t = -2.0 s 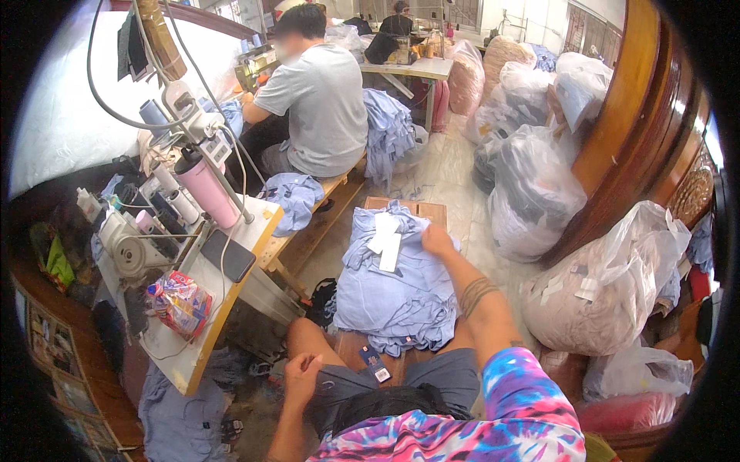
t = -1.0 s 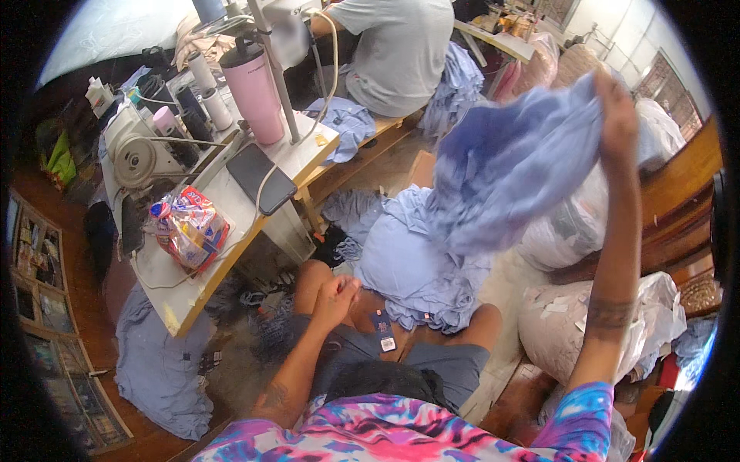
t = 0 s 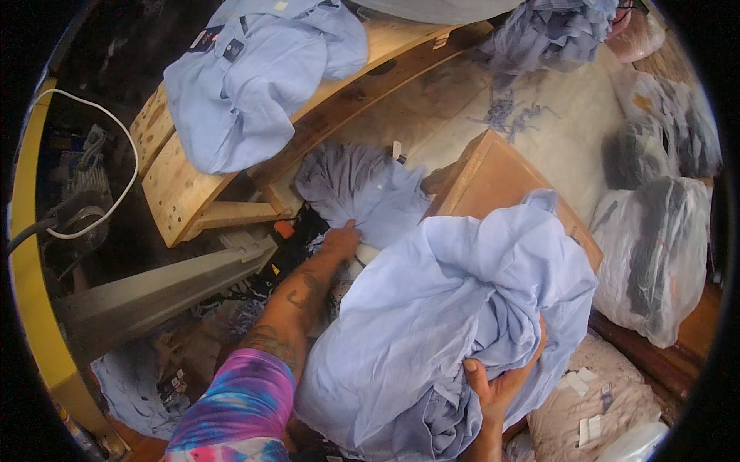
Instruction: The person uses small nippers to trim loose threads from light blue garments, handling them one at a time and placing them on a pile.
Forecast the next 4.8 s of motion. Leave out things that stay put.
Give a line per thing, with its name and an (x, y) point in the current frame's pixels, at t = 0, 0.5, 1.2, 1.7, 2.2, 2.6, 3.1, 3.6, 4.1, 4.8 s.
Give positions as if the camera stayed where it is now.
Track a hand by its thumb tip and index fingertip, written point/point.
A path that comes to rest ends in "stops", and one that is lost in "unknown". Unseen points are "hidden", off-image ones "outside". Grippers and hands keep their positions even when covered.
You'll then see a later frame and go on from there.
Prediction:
light blue garment: (462, 312) (460, 282) (471, 268) stops
light blue garment with hang tags: (364, 194) (324, 259) outside outside outside outside outside outside outside outside
left hand: (346, 242)/(351, 235) (339, 404)/(354, 381) outside outside outside outside outside unknown
right hand: (459, 363)/(535, 316) (477, 342)/(534, 305) outside outside outside outside outside unknown

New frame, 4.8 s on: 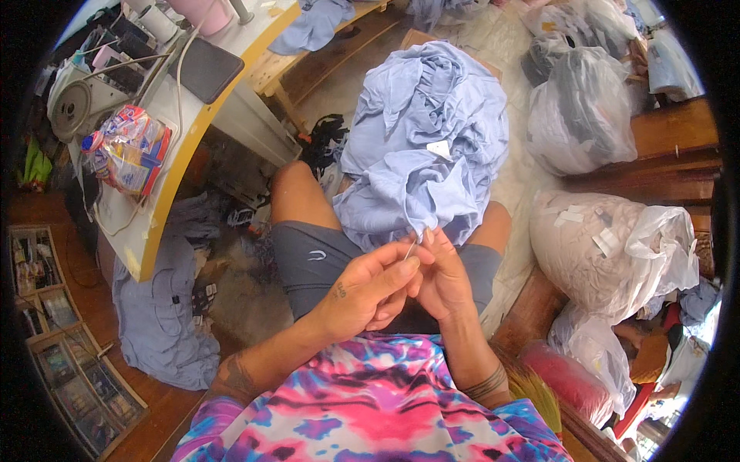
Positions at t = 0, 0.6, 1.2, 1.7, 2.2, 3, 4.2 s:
light blue garment with hang tags: (407, 196) (407, 196) (404, 195) (402, 195) (402, 196) (403, 194) (392, 200)
small red-handled thread nippers: (407, 253) (403, 249) (394, 250) (395, 248) (389, 250) (368, 253) (399, 254)
left hand: (407, 261)/(429, 259) (401, 256)/(425, 256) (392, 256)/(413, 260) (394, 256)/(410, 260) (386, 256)/(400, 261) (383, 247)/(380, 233) (384, 264)/(417, 262)
right hand: (432, 232)/(419, 229) (428, 230)/(414, 226) (418, 232)/(412, 221) (413, 233)/(411, 222) (407, 238)/(409, 225) (412, 232)/(402, 236) (428, 220)/(408, 217)

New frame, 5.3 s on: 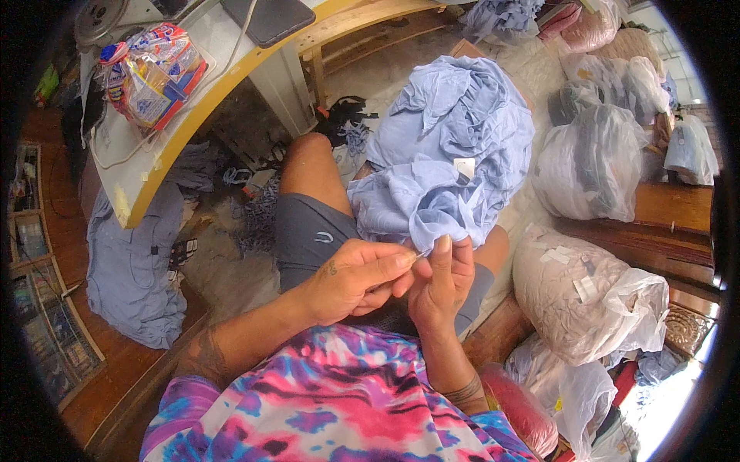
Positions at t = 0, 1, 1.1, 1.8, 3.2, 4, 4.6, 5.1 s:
light blue garment with hang tags: (421, 204) (438, 206) (436, 206) (441, 198) (445, 209) (439, 207) (433, 205) (431, 203)
small red-handled thread nippers: (414, 258) (348, 222) (344, 222) (410, 224) (457, 266) (445, 267) (435, 258) (424, 252)
left hand: (404, 255)/(425, 276) (381, 232)/(370, 229) (375, 231)/(364, 228) (430, 235)/(432, 222) (461, 282)/(460, 273) (447, 283)/(443, 268) (435, 272)/(432, 257) (425, 261)/(422, 251)
right hand: (443, 240)/(439, 225) (430, 236)/(436, 226) (434, 229)/(442, 217) (448, 231)/(451, 220) (472, 249)/(465, 236) (459, 254)/(453, 238) (452, 254)/(449, 237) (444, 249)/(441, 232)

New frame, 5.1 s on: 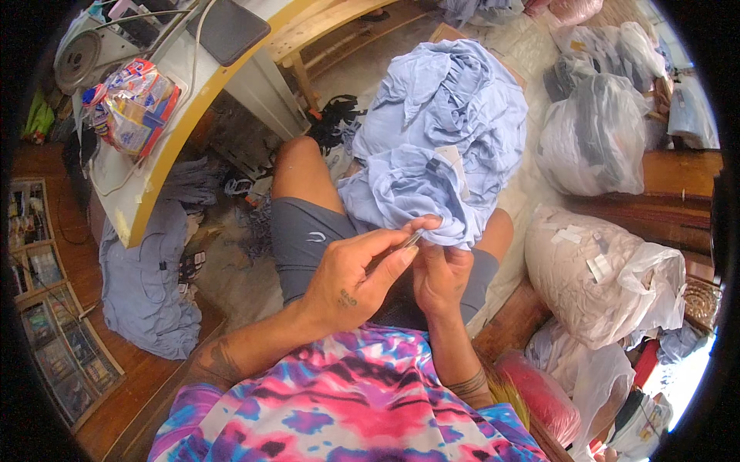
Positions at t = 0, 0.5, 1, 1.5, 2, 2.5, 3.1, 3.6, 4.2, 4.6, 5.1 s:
small red-handled thread nippers: (405, 244) (370, 239) (392, 234) (399, 247) (376, 224) (390, 244) (378, 241) (375, 241) (369, 237) stops
left hand: (405, 253)/(405, 244) (395, 242)/(397, 236) (411, 238)/(414, 228) (403, 248)/(408, 228) (400, 224)/(404, 225) (402, 252)/(397, 223) (392, 252)/(390, 226) (387, 250)/(386, 225) (381, 246)/(381, 224) stops
right hand: (428, 239)/(423, 222) (428, 235)/(423, 216) (432, 237)/(423, 220) (431, 238)/(418, 236) (434, 227)/(424, 227) (426, 221)/(415, 227) (416, 222)/(403, 227) (411, 221)/(398, 226) (408, 220)/(397, 225) (405, 222)/(394, 230) (405, 225)/(396, 234)

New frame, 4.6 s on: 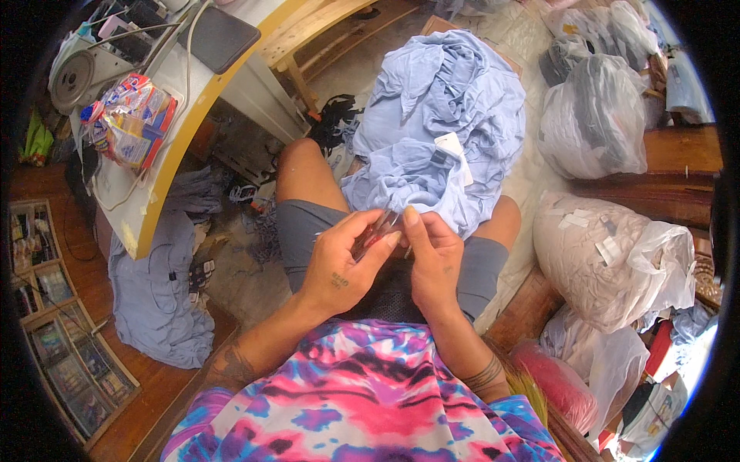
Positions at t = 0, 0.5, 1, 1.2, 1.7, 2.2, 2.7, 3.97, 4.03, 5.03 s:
small red-handled thread nippers: (376, 232) (376, 229) (377, 228) (377, 229) (381, 213) (376, 223) (372, 211) (382, 227) (382, 227) (376, 229)
left hand: (390, 239)/(388, 220) (391, 237)/(388, 220) (392, 235)/(390, 216) (391, 232)/(389, 219) (381, 230)/(391, 229) (398, 225)/(392, 212) (393, 214)/(394, 219) (387, 236)/(387, 225) stops

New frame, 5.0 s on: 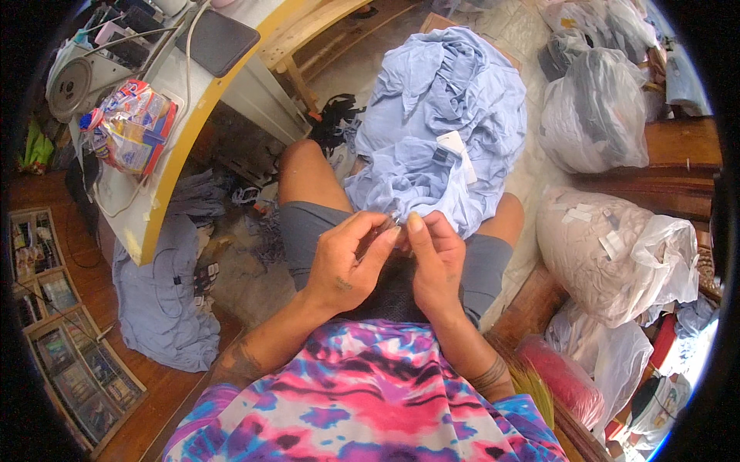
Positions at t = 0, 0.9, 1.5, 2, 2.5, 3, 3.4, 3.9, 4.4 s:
light blue garment with hang tags: (414, 180) (416, 180) (417, 180) (418, 182) (418, 184) (417, 183) (420, 183) (433, 185) (429, 183)
small red-handled thread nippers: (380, 230) (388, 219) (384, 228) (379, 228) (370, 232) (348, 226) (377, 216) (404, 189) hidden
left hand: (390, 234)/(390, 228) (381, 218)/(392, 239) (370, 219)/(391, 245) (390, 233)/(386, 221) (387, 228)/(383, 224) (390, 227)/(377, 212) (403, 220)/(398, 206) (436, 193)/(428, 182) (440, 153)/(425, 143)
right hand: (415, 220)/(406, 230) (415, 216)/(409, 226) (420, 218)/(413, 227) (420, 218)/(411, 229) (415, 218)/(407, 229) (425, 214)/(417, 227) (448, 204)/(443, 225) (454, 180)/(470, 157) (473, 174)/(484, 173)

